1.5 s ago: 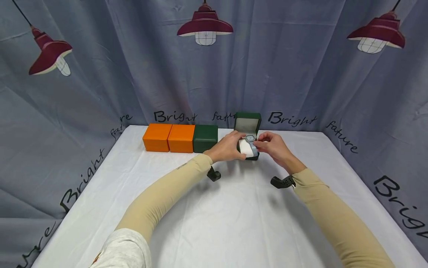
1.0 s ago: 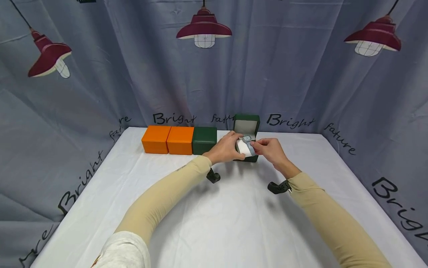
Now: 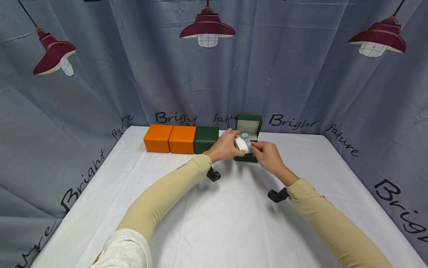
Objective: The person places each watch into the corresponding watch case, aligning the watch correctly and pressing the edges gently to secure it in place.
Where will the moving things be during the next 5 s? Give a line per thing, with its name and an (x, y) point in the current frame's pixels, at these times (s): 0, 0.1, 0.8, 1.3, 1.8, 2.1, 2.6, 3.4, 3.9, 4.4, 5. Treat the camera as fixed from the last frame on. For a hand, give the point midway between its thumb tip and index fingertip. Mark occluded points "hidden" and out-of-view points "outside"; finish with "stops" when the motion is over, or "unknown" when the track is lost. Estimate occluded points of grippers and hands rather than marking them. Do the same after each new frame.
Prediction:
gray-blue wristwatch: (247, 140) (247, 140) (250, 143) (249, 144) (250, 142) (249, 143) (251, 143) (251, 146) stops
white watch cushion: (242, 144) (242, 145) (245, 147) (246, 148) (247, 146) (247, 147) (249, 147) (249, 151) stops
left hand: (248, 142) (248, 143) (250, 145) (252, 146) (252, 146) (252, 146) (253, 146) (253, 149) stops

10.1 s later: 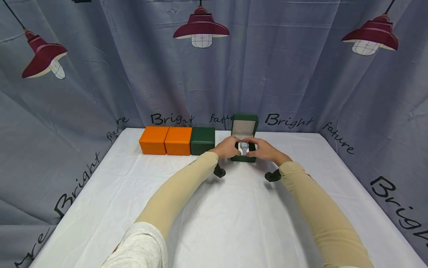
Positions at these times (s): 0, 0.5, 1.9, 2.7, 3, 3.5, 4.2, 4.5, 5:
left hand: (248, 147) (247, 145) (241, 115) (242, 117) (242, 118) (242, 123) (242, 130) (242, 133) (242, 140)
right hand: (249, 147) (251, 144) (261, 115) (261, 118) (262, 120) (262, 124) (262, 131) (262, 134) (261, 141)

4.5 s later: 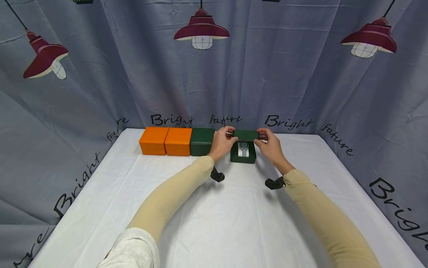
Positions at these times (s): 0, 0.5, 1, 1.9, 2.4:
left hand: (242, 134) (242, 141) (242, 145) (240, 146) (235, 145)
right hand: (261, 135) (261, 142) (261, 146) (256, 149) (250, 146)

